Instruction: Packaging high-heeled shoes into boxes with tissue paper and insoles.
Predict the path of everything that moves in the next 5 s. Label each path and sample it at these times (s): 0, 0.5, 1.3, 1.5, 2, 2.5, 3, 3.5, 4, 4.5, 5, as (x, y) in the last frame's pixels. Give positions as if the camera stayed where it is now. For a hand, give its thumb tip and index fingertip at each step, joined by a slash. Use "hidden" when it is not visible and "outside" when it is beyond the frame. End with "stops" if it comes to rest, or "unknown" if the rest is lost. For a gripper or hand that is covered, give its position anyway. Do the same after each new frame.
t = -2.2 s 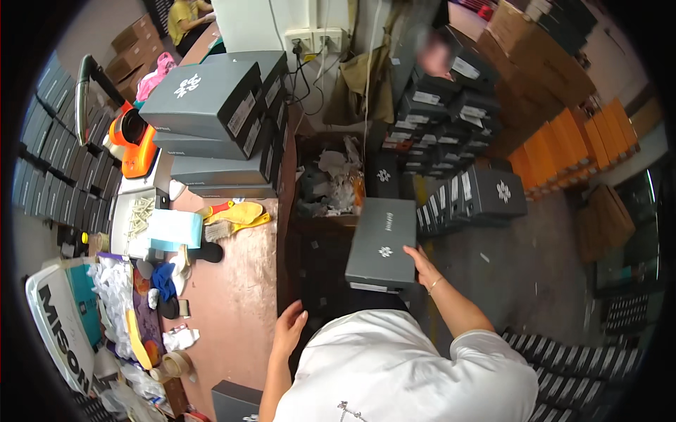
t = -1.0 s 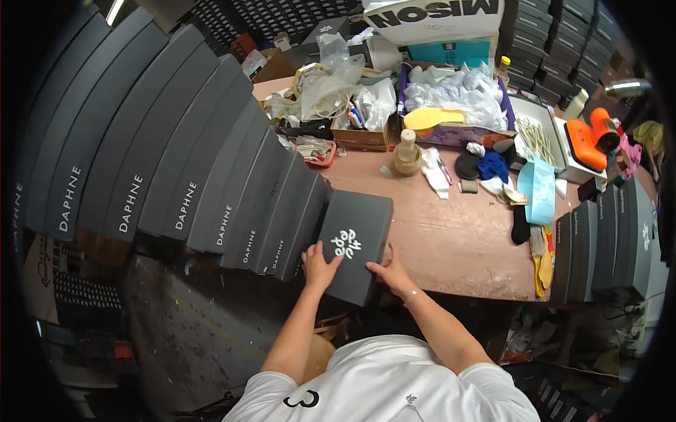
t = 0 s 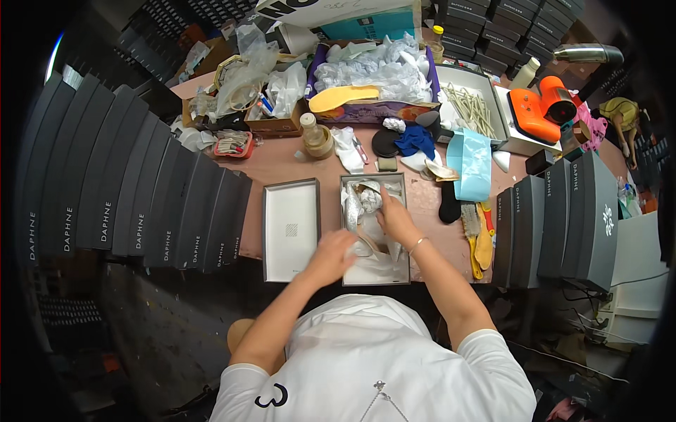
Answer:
silver high-heeled shoe: (375, 216) (407, 217) (352, 241) (348, 251) (353, 242) (330, 238) (282, 215) (282, 215) (282, 215) (285, 216) (289, 216)
silver high-heeled shoe: (361, 234) (361, 234) (361, 234) (361, 234) (361, 234) (361, 234) (356, 230) (361, 231) (330, 206) (368, 225) (372, 223)
crumpled white paper wad: (369, 198) (397, 190) (336, 275) (365, 257) (350, 242) hidden hidden hidden hidden hidden hidden
left hand: (348, 258)/(349, 236) (339, 227)/(342, 216) (339, 234)/(364, 252) (348, 251)/(360, 249) (339, 234)/(364, 235) (331, 238)/(341, 237) (344, 237)/(338, 229) (358, 246)/(339, 226) (327, 222)/(323, 202) (301, 234)/(306, 223) (396, 255)/(399, 254)
right hand: (377, 218)/(384, 190) (398, 203)/(396, 176) (342, 281)/(333, 255) (366, 261)/(364, 243) (361, 260)/(356, 237) (334, 227)/(340, 193) (353, 265)/(359, 258) (360, 210)/(362, 179) (382, 245)/(384, 203) (370, 268)/(371, 236) (418, 253)/(417, 249)

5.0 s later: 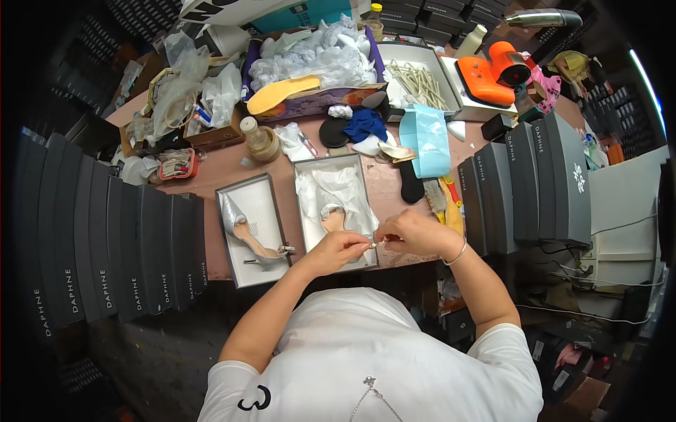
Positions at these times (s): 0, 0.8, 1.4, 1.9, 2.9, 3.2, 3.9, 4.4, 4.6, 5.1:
silver high-heeled shoe: (249, 235) (249, 235) (248, 234) (284, 254) (257, 222) stops
silver high-heeled shoe: (335, 222) (332, 231) (330, 226) (329, 237) (296, 235) (308, 260) (302, 251) (294, 270) (298, 279) (296, 272)
cream wiping cloth: (397, 152) (397, 152) (397, 152) (397, 152) (397, 152) (397, 152) (383, 154) (322, 247) (304, 249) (281, 231)
left hand: (367, 249)/(370, 247) (325, 255)/(326, 238) (255, 253)/(261, 240) (272, 224)/(288, 212) (238, 213)/(236, 219) (297, 229)/(314, 241) (281, 223)/(311, 225) (275, 234)/(305, 232) (285, 246)/(314, 246) (267, 247)/(293, 240)
right hand: (390, 244)/(387, 239) (370, 225)/(369, 223) (344, 245)/(326, 243) (319, 205)/(311, 214) (301, 252)/(305, 245) (287, 284)/(285, 279) (399, 160)/(399, 156) (321, 257)/(313, 242) (313, 267)/(305, 258) (283, 239)/(286, 229)

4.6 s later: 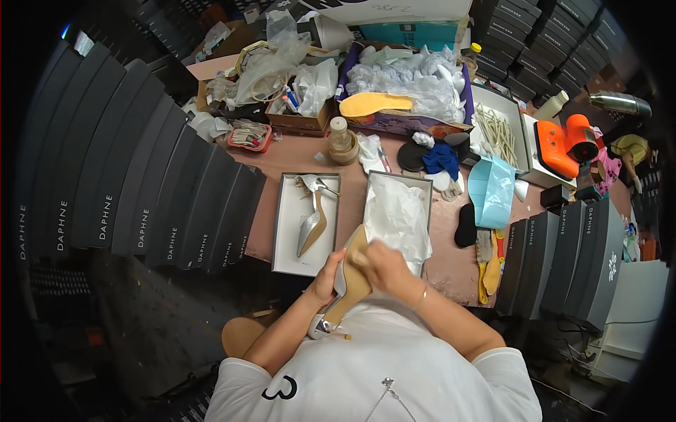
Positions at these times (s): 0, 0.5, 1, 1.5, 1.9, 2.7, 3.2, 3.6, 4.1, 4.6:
silver high-heeled shoe: (346, 283) (338, 276) (335, 273) (345, 266) (333, 268) (328, 268) (326, 270) (335, 281) (332, 288) (330, 289)
cream wiping cloth: (360, 256) (346, 233) (347, 228) (369, 225) (352, 135) (429, 151) (352, 164) (334, 293) (321, 293) (335, 302)
small clear bottle: (340, 139) (340, 139) (340, 139) (340, 139) (341, 139) (392, 135) (342, 140) stops
left hand: (343, 248)/(368, 256) (324, 243)/(348, 244) (322, 244)/(344, 246) (325, 237)/(351, 247) (309, 233)/(340, 232) (302, 235)/(331, 228) (305, 239)/(328, 224) (322, 252)/(340, 235) (315, 260)/(339, 249) (321, 258)/(343, 246)
right hand: (363, 276)/(360, 266) (344, 241)/(349, 233) (341, 247)/(349, 243) (357, 234)/(356, 216) (357, 142)/(344, 123) (423, 136)/(433, 129) (349, 183)/(348, 170) (344, 284)/(343, 276) (332, 278)/(331, 270) (344, 289)/(347, 283)

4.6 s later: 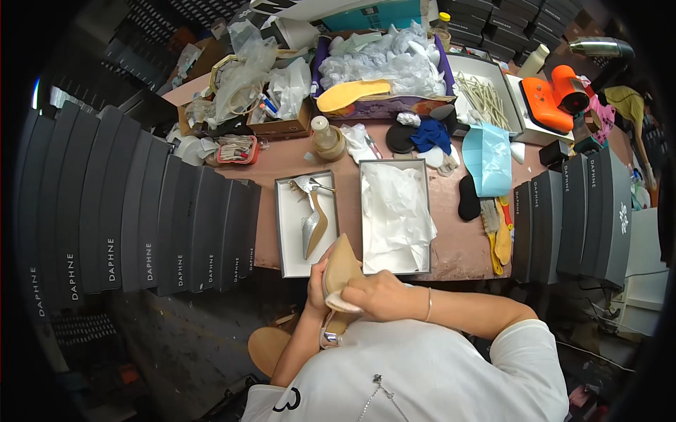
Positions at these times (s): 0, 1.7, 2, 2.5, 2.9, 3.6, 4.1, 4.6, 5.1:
silver high-heeled shoe: (315, 216) (341, 232) (353, 253) (335, 253) (335, 262) (347, 234) (307, 224) stops
silver high-heeled shoe: (339, 287) (392, 217) (392, 217) (392, 217) (392, 217) (392, 217) (390, 213) (379, 222) (447, 246)
cream wiping cloth: (342, 302) (357, 248) (361, 256) (334, 290) (337, 263) (444, 168) stops
left hand: (324, 258)/(344, 242) (322, 218)/(347, 209) (337, 237)/(359, 230) (319, 244)/(341, 238) (319, 245)/(342, 240) (350, 272)/(359, 242) (298, 231)/(307, 221) (367, 232)/(378, 227) (377, 206)/(371, 181)
right hand: (351, 287)/(352, 280) (360, 244)/(357, 232) (362, 261)/(364, 254) (347, 299)/(349, 293) (343, 286)/(347, 280) (390, 214)/(391, 180) (396, 256)/(395, 230) (400, 281)/(402, 252) (439, 292)/(440, 252)

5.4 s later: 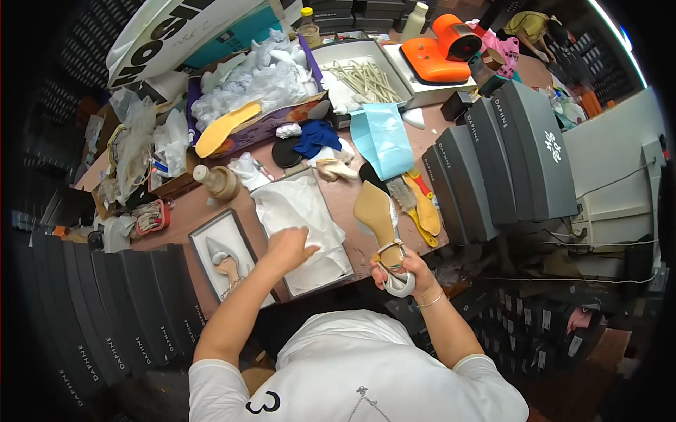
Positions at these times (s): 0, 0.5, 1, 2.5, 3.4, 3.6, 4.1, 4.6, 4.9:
silver high-heeled shoe: (384, 236) (354, 240) (369, 266) (345, 256) (277, 266) (203, 265) (394, 255) (397, 243) (389, 243)
white translucent shoe bag: (301, 222) (301, 235) (299, 245) (314, 259) (274, 269) (218, 265) (391, 253) (393, 243) (386, 246)
white wrapping with foam strip: hidden hidden hidden (287, 232) (287, 232) (287, 232) (297, 223) (313, 220) (308, 208)
left hand: (313, 246)/(301, 232) (285, 248)/(286, 239) (276, 229)/(275, 220) (374, 318)/(380, 312) (259, 287)/(265, 271) (235, 286)/(230, 269) (324, 235)/(319, 225) (303, 235)/(309, 230) (286, 220)/(289, 209)
right hand: (405, 261)/(377, 252) (368, 289)/(365, 249) (385, 312)/(371, 269) (351, 253)/(332, 239) (282, 287)/(271, 262) (308, 287)/(284, 289) (400, 253)/(398, 237) (400, 249)/(396, 234) (389, 258)/(391, 240)

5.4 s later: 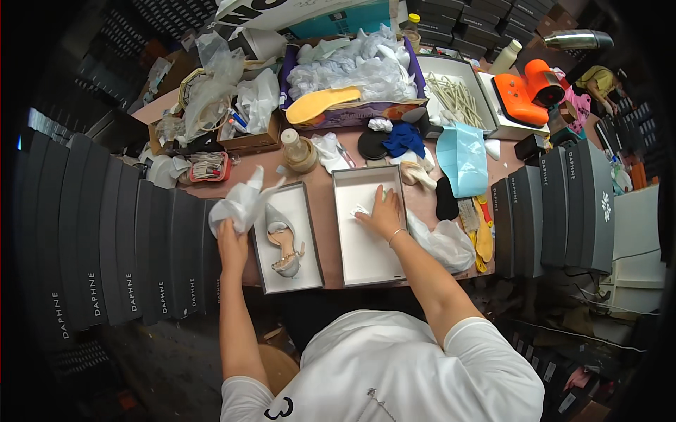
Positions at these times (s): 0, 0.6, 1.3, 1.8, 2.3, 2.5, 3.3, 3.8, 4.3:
gray shoebox base: (372, 226) (376, 225) (446, 331) (525, 326) (539, 331) (533, 328) (477, 320) (453, 322) (369, 243)
white wrapping with foam strip: (242, 204) (264, 218) stops
small white paper packets: (362, 213) (377, 208) (440, 332) (427, 394) (457, 383) (451, 370) (425, 398) (459, 341) (406, 258)
left hand: (243, 230)/(232, 217) (375, 285)/(376, 279) (378, 390)/(382, 382) (504, 317)/(515, 315) (515, 314)/(525, 314) (492, 311)/(506, 313) (469, 319)/(472, 319) (392, 377)/(400, 368) (360, 298)/(358, 296)
right hand: (361, 215)/(379, 187) (375, 202)/(373, 192) (446, 322)/(446, 307) (437, 387)/(440, 376) (462, 377)/(465, 364) (456, 361)/(454, 350) (426, 389)/(426, 383) (466, 334)/(465, 324) (408, 257)/(409, 239)

